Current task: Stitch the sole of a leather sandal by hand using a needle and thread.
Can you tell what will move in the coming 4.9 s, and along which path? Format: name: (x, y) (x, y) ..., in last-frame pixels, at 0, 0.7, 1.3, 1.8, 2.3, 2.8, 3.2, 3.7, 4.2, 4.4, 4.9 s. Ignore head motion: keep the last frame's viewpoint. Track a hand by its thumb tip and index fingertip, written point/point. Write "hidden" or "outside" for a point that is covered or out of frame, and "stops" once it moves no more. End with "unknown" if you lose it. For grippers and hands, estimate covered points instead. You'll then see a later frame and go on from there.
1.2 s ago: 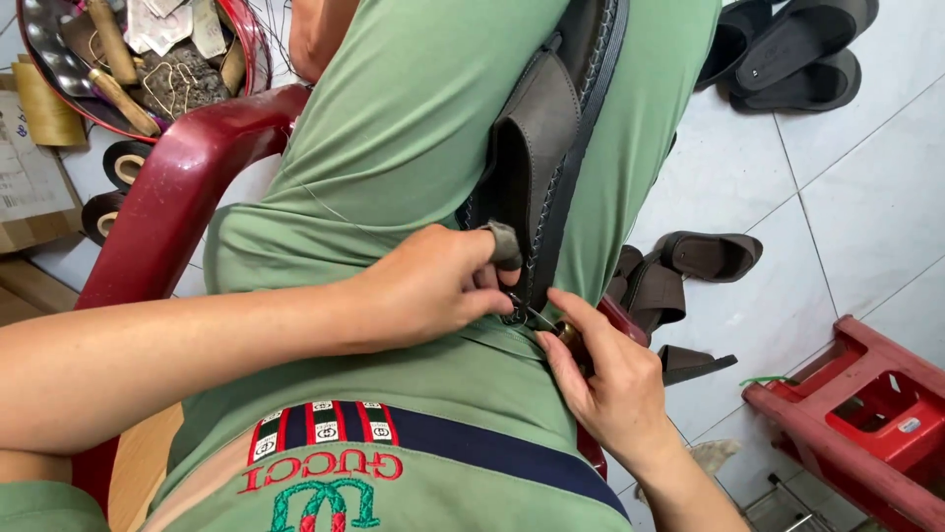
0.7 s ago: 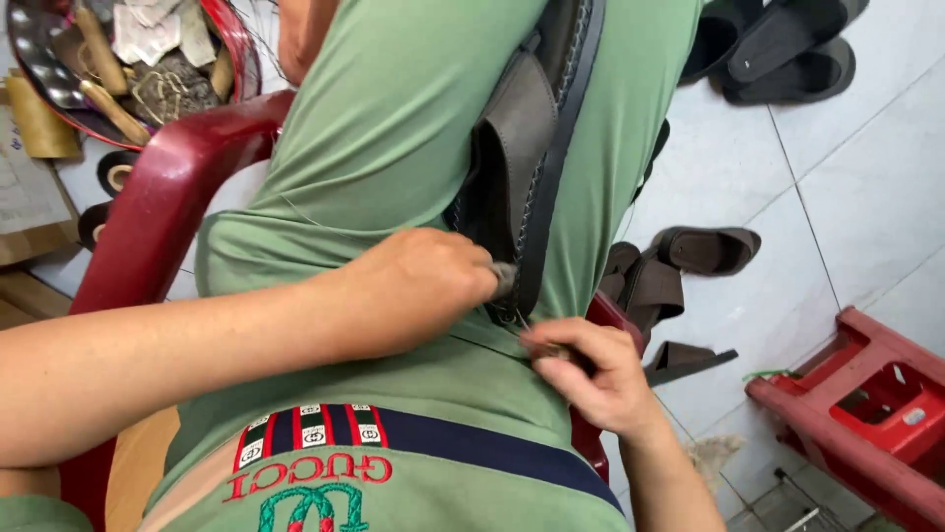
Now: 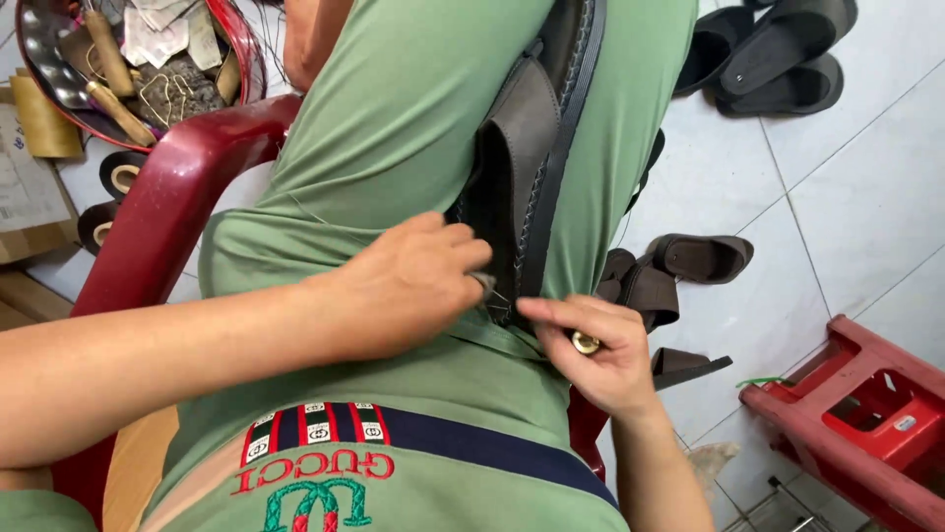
stitching awl with brass collar: (585, 341) (586, 325) (619, 320) (565, 323) (544, 312) (554, 318) (550, 323) (574, 356) (554, 332) (728, 292) (593, 300)
thin sewing thread: (499, 300) (510, 313) (524, 317) (443, 233) (381, 168) (373, 188) (370, 196) (371, 177) (381, 214) (563, 307) (518, 307)
left hand: (463, 291)/(445, 300) (473, 332)/(443, 323) (494, 134)/(408, 128) unknown
right hand: (529, 326)/(518, 308) (547, 370)/(548, 313) (563, 324)/(562, 323) (559, 341)/(535, 300) (555, 334)/(537, 297) (540, 325)/(545, 304) (569, 344)/(541, 296) (579, 370)/(563, 344) (517, 320)/(525, 318) (684, 276)/(682, 282) (545, 309)/(549, 318)

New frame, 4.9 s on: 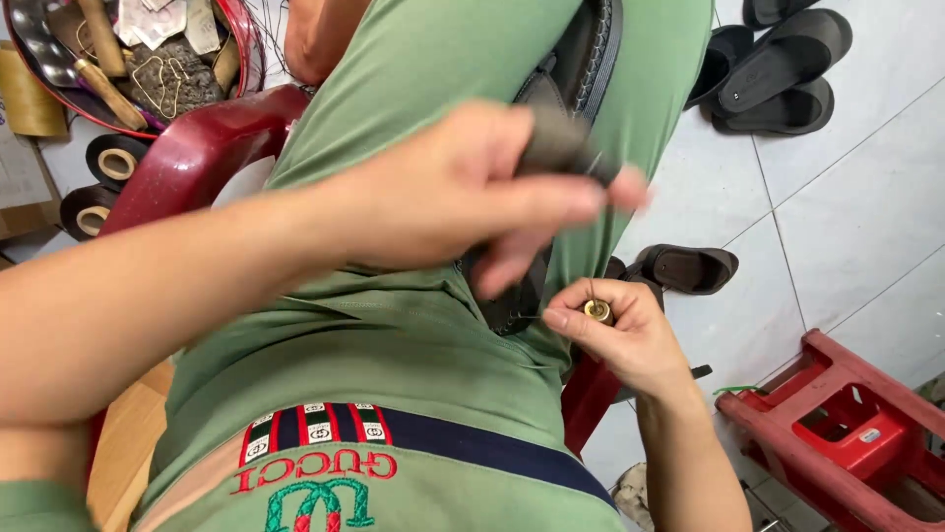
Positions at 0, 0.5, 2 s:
stitching awl with brass collar: (596, 310) (650, 307) (559, 319)
thin sewing thread: (529, 316) (552, 315) hidden
left hand: (588, 214)/(605, 229) (542, 178)/(471, 104) (493, 336)/(493, 326)
right hand: (549, 317)/(552, 326) (591, 310)/(594, 316) (545, 326)/(552, 301)

